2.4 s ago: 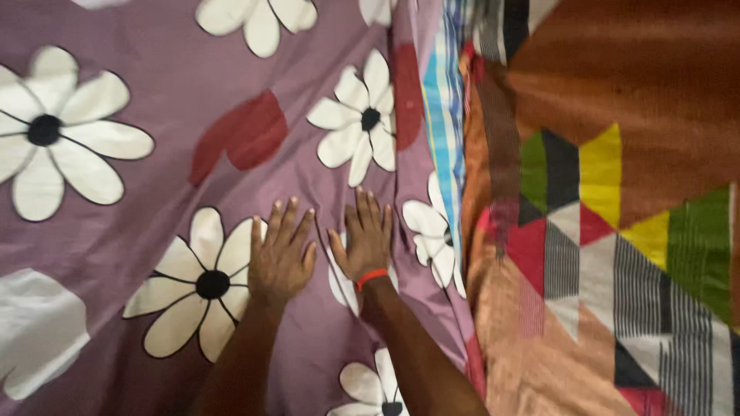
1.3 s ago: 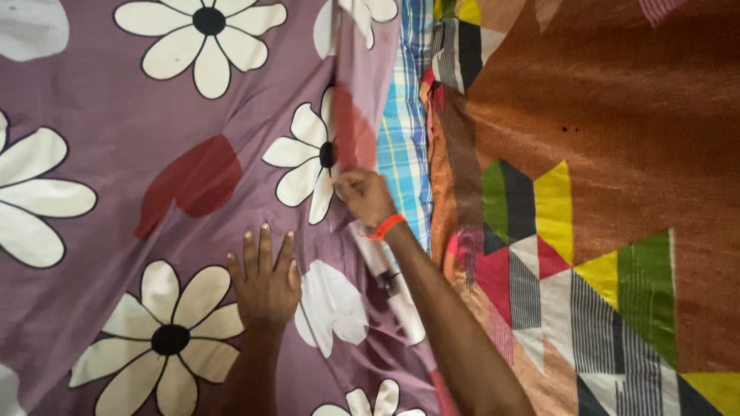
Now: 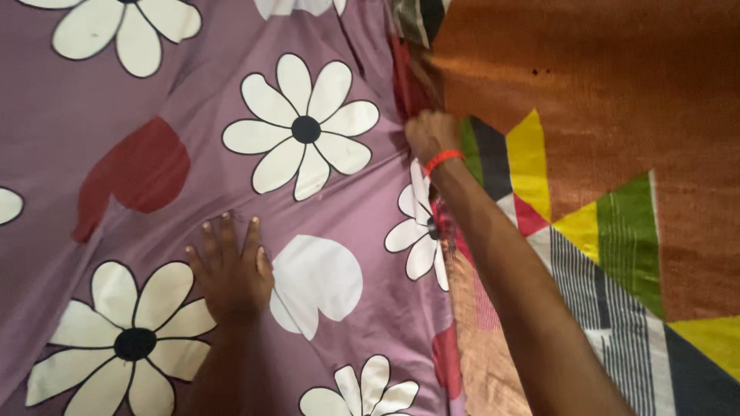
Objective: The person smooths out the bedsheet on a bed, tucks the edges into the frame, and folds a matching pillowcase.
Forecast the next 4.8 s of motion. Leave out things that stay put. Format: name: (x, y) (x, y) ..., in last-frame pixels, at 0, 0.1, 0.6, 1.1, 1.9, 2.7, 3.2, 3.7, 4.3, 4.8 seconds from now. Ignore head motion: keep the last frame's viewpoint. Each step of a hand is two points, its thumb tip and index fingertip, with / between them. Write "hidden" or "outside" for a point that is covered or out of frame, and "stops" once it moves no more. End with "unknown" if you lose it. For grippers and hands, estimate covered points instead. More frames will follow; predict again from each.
purple floral bedsheet: (225, 196) (224, 201) (232, 196) (202, 186) (202, 186) (202, 186) (202, 186) (214, 63) (208, 77) (208, 77)
left hand: (262, 252)/(251, 220) (260, 249)/(250, 220) (262, 247)/(250, 218) (272, 252)/(241, 218) (271, 247)/(243, 214) (284, 227)/(281, 189) (353, 91)/(340, 47) outside outside (374, 139)/(377, 94)
right hand: (415, 129)/(417, 132) (418, 114)/(419, 114) (378, 191)/(398, 168) (359, 208)/(379, 176) (340, 191)/(369, 174) (337, 189)/(366, 173) (339, 190)/(368, 175) (341, 193)/(369, 178) stops

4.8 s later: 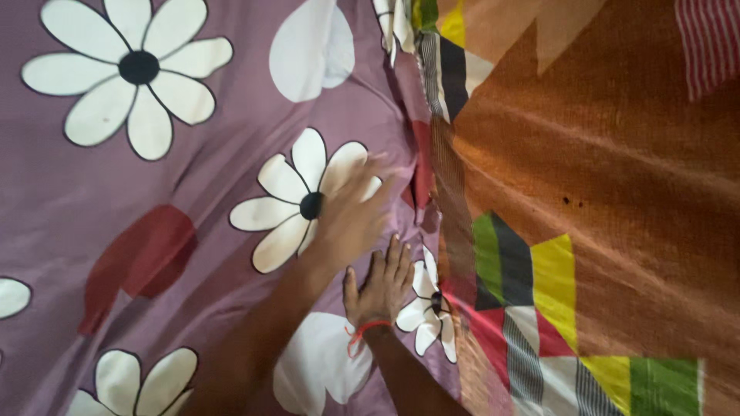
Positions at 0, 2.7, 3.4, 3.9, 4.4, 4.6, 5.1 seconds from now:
purple floral bedsheet: (214, 202) (214, 202) (214, 202) outside outside stops
left hand: (387, 220)/(393, 176) (334, 397)/(304, 374) outside outside outside outside outside
right hand: (350, 271)/(380, 251) outside outside outside outside outside outside

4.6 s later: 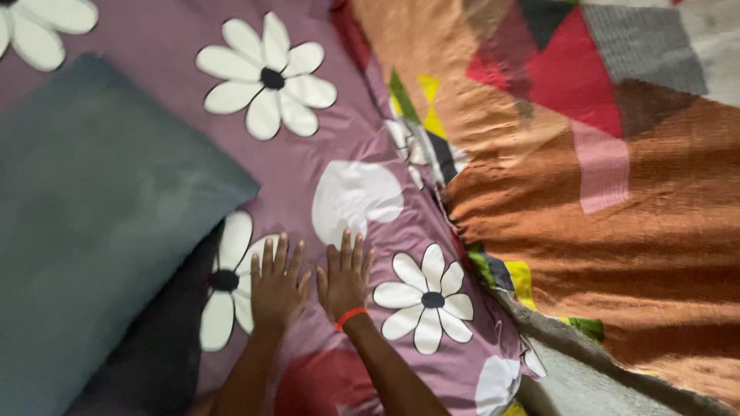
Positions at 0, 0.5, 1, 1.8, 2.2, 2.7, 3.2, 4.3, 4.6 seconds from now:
purple floral bedsheet: (318, 196) (318, 196) (318, 196) (318, 196) (379, 394) (350, 379) (293, 408) outside outside
left hand: (309, 268)/(298, 236) (303, 288)/(295, 256) (303, 288)/(296, 256) (314, 354)/(300, 320) outside/(348, 394) outside/(345, 396) outside/(346, 398) outside outside
right hand: (319, 264)/(336, 238) (314, 282)/(327, 256) (315, 282)/(328, 256) (398, 322)/(413, 293) (476, 337)/(502, 328) (491, 342)/(500, 333) outside/(411, 395) outside outside

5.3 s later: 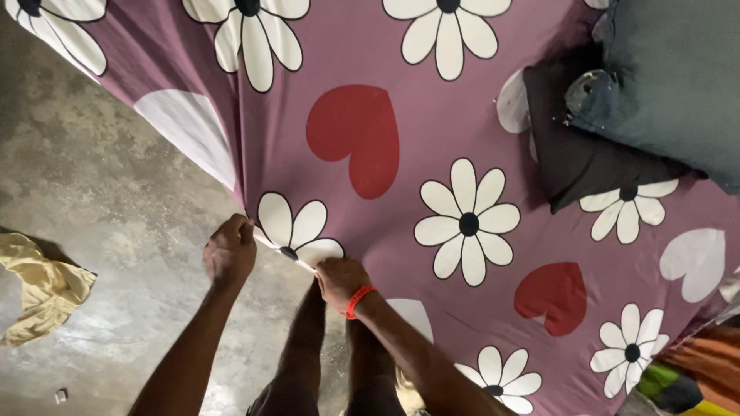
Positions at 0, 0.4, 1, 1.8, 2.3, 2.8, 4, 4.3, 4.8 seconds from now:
purple floral bedsheet: (428, 173) (414, 159) (379, 105) (369, 64) (374, 26) (411, 20) stops
left hand: (255, 220)/(249, 226) (185, 145)/(192, 161) (140, 122)/(132, 129) (80, 73)/(79, 79) (47, 19)/(42, 23) outside outside outside outside
right hand: (320, 276)/(322, 274) (273, 224)/(288, 224) (231, 190)/(243, 183) (185, 131)/(198, 132) (186, 130)/(200, 126) (186, 128)/(205, 129) outside outside outside

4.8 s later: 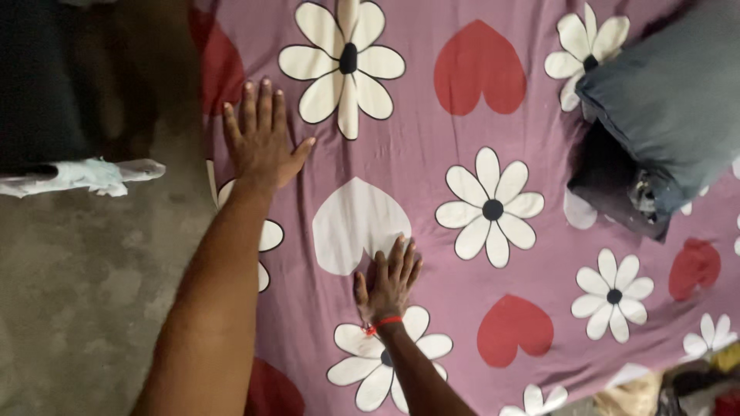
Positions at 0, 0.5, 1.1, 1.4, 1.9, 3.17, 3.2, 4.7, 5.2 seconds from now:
purple floral bedsheet: (451, 202) (451, 202) (451, 202) (451, 202) (451, 202) (434, 12) (431, 16) outside outside
left hand: (315, 144)/(278, 91) (313, 178)/(277, 99) (310, 182)/(285, 109) (299, 170)/(291, 127) outside outside outside outside outside
right hand: (358, 272)/(381, 250) (358, 281)/(380, 260) (362, 275)/(387, 255) (357, 248)/(389, 230) outside outside outside outside outside

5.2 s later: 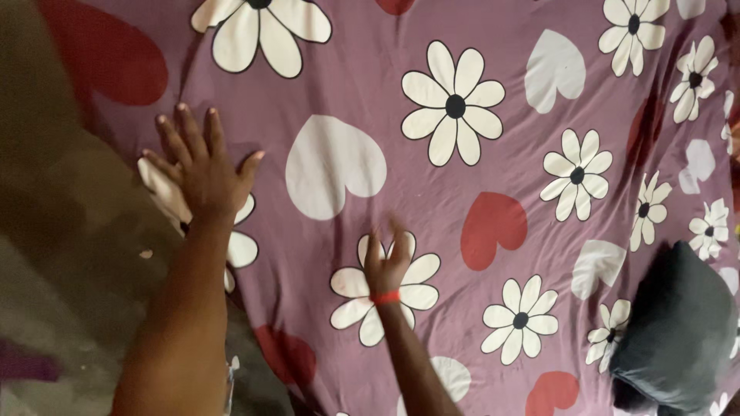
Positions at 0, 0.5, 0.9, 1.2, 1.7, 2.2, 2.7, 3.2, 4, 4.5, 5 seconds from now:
purple floral bedsheet: (451, 191) (451, 191) (451, 191) (451, 191) (431, 142) (415, 151) (420, 170) stops
left hand: (260, 154)/(208, 111) (235, 151)/(210, 115) (232, 146)/(208, 110) (231, 147)/(210, 115) (91, 51)/(59, 39) (30, 7)/(32, 22) outside (191, 144)/(197, 105) (282, 53)/outside (273, 44)/outside (273, 45)/outside
right hand: (373, 234)/(388, 223) (237, 140)/(255, 102) (261, 100)/(298, 79) (222, 101)/(255, 78) (157, 7)/(190, 13) outside (113, 1)/outside (242, 209)/(272, 171) (356, 80)/(392, 80) (312, 10)/(343, 14) (314, 11)/(343, 17)

